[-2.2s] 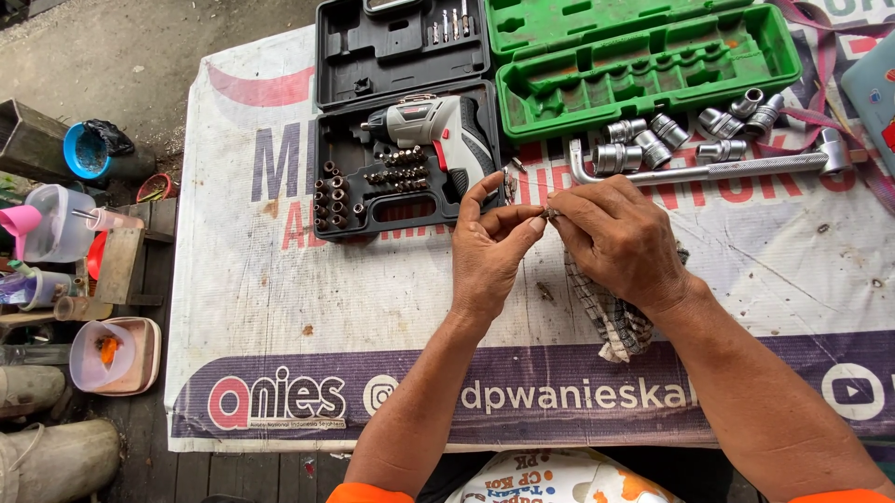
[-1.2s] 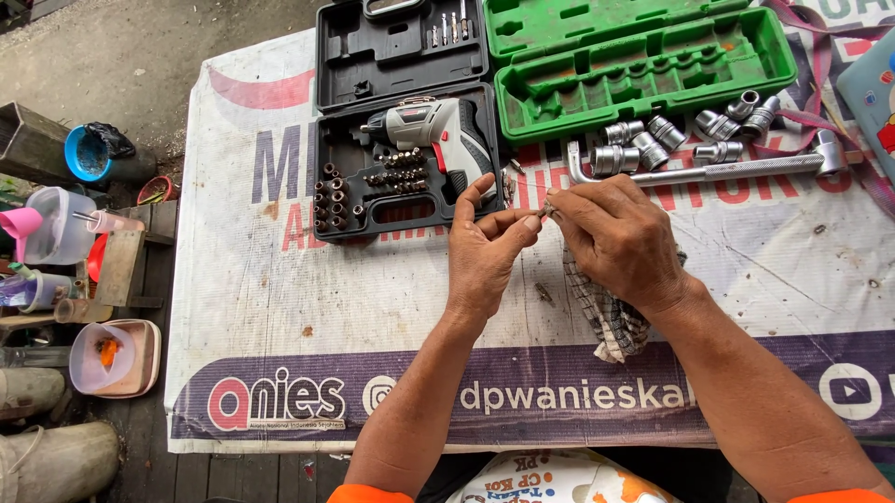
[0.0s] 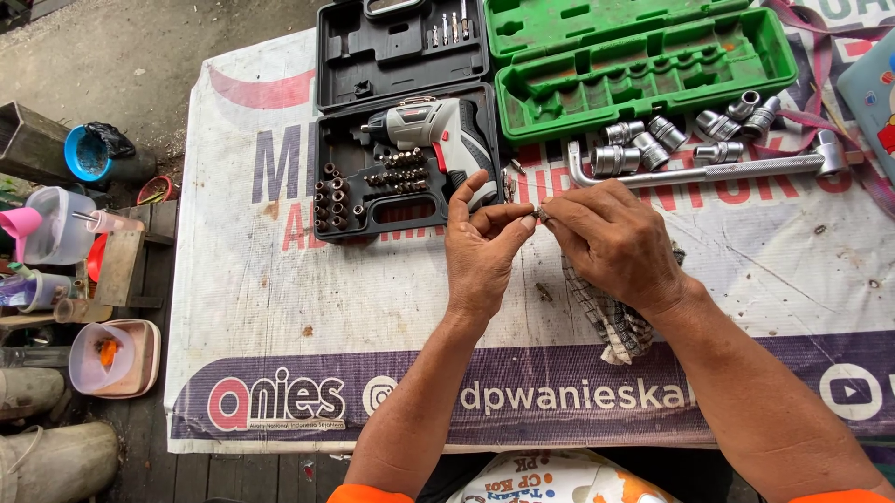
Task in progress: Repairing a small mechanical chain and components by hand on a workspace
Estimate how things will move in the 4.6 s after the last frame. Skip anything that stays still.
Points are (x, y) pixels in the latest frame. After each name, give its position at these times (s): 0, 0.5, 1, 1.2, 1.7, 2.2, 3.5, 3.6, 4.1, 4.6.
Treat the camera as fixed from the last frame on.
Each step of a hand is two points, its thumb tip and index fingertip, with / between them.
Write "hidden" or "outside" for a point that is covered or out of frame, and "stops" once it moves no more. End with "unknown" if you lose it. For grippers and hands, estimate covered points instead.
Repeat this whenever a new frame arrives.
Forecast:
right hand: (549, 212)/(543, 210) (557, 210)/(549, 206) (567, 204)/(553, 202) (558, 206)/(551, 199) (552, 213)/(545, 210) (552, 209)/(546, 209) (551, 213)/(547, 212) (552, 212)/(546, 212) stops

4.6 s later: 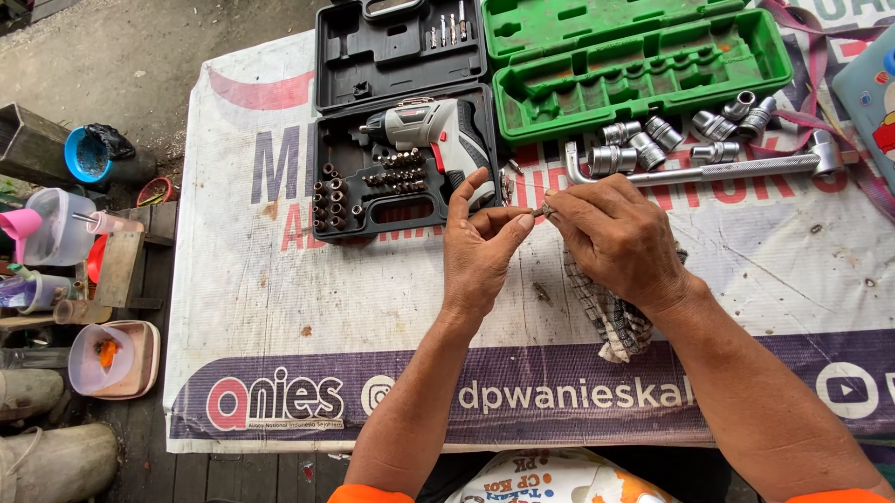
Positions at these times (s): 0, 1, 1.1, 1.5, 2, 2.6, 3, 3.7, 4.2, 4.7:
left hand: (533, 217)/(485, 173) (535, 217)/(489, 176) (534, 216)/(490, 176) (530, 216)/(488, 178) (531, 216)/(503, 183) (522, 209)/(507, 183) stops

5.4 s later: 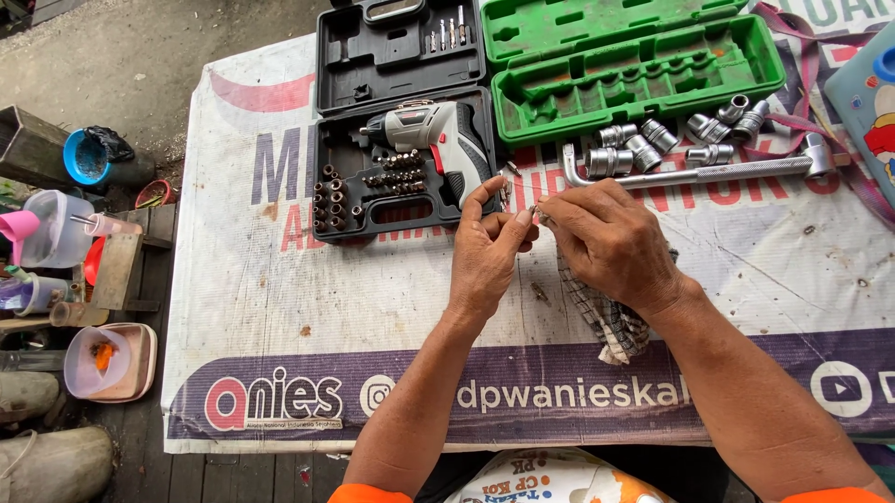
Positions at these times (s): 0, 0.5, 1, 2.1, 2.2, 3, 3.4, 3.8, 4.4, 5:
checkered cloth rag: (606, 305) (601, 304) (589, 304) (589, 295) (587, 300) stops
left hand: (529, 213)/(503, 183) (542, 215)/(533, 202) (535, 214)/(534, 202) (527, 223)/(526, 203) (533, 221)/(534, 206) (525, 224)/(516, 189) (526, 215)/(506, 185) stops
right hand: (548, 213)/(542, 211) (546, 211)/(540, 211) (534, 225)/(531, 212) (553, 216)/(546, 205) (548, 224)/(541, 213) (547, 223)/(539, 216) (550, 223)/(542, 215) (549, 222)/(542, 216) (544, 226)/(536, 222) (544, 228)/(536, 226)

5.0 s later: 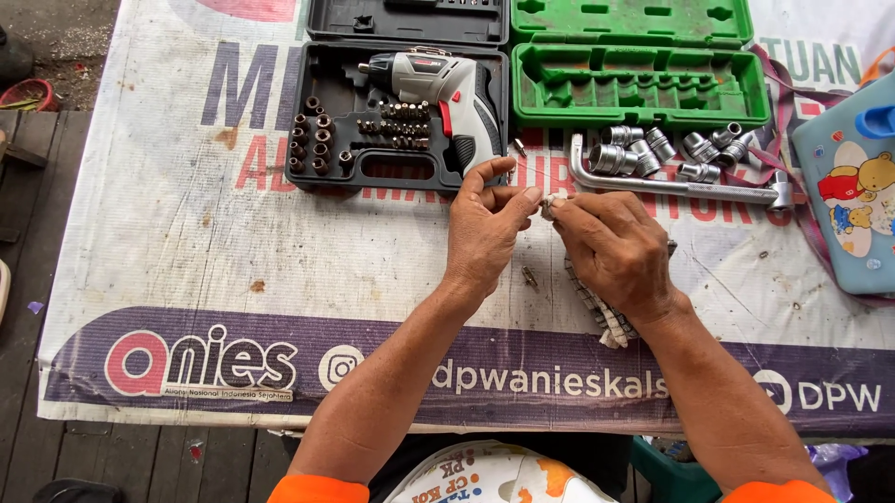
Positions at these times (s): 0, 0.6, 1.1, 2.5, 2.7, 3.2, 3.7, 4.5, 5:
left hand: (538, 189)/(513, 163) (533, 195)/(512, 159) (547, 201)/(525, 162) (546, 207)/(526, 161) (541, 203)/(521, 156) (537, 199)/(514, 153) (538, 199)/(517, 156) (538, 193)/(519, 157) (543, 190)/(520, 158)

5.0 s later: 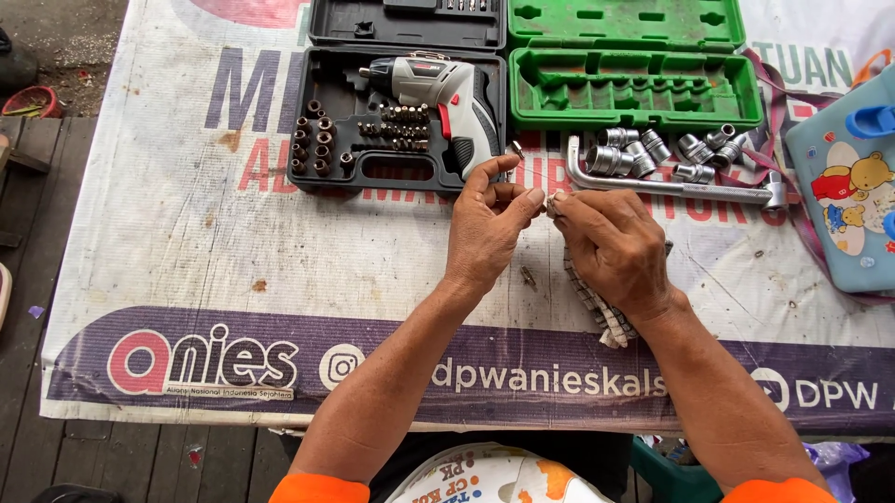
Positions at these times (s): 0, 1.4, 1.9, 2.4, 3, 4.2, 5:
checkered cloth rag: (596, 296) (564, 289) (528, 279) (530, 270) (534, 264) (589, 284) (602, 288)
small metal screwdriver bit: (544, 204) (497, 184) (409, 141) (386, 131) (391, 125) hidden hidden
small metal screwdriver bit: (529, 278) (529, 278) (529, 278) (529, 278) (529, 278) (529, 278) (526, 242)
left hand: (540, 191)/(517, 159) (489, 182)/(471, 142) (404, 139)/(376, 93) (383, 138)/(359, 103) (387, 130)/(366, 96) (513, 247)/(531, 219) (523, 238)/(521, 190)
right hand: (562, 210)/(555, 201) (521, 194)/(518, 184) (488, 194)/(482, 183) (488, 194)/(491, 175) (495, 188)/(493, 174) (530, 211)/(528, 194) (552, 207)/(548, 194)

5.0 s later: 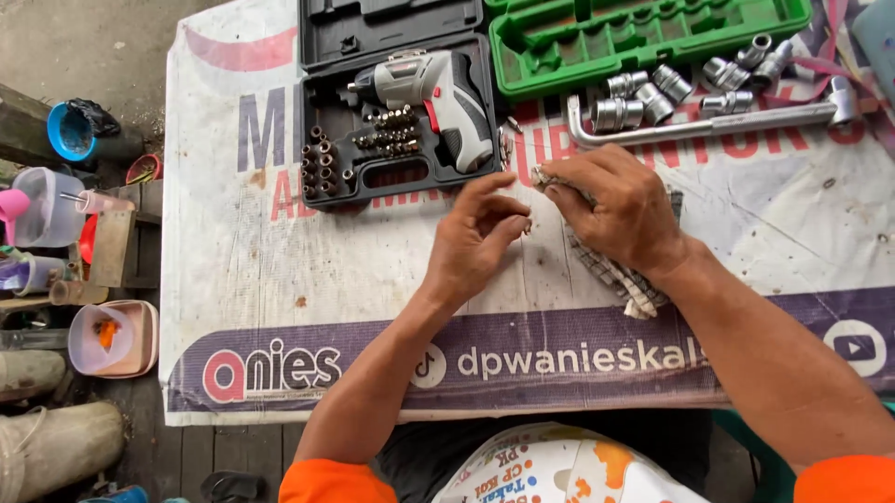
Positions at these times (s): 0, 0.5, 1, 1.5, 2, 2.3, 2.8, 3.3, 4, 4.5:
checkered cloth rag: (615, 260) (605, 280) (608, 281) (605, 279) (604, 275) (605, 274) (607, 277) stops
small metal screwdriver bit: (527, 225) (512, 202) (523, 205) stops
left hand: (525, 221)/(512, 173) (503, 200)/(477, 165) (520, 211)/(498, 172) (516, 207)/(495, 171) (513, 209)/(487, 175) (512, 209)/(484, 171) (523, 216)/(491, 170) stops
right hand: (548, 183)/(541, 171) (534, 209)/(529, 192) (539, 210)/(532, 202) (543, 197)/(535, 190) (536, 199)/(530, 194) (540, 193)/(535, 185) (533, 199)/(530, 190) (538, 199)/(532, 192) (537, 197)/(520, 193) (540, 204)/(519, 201)

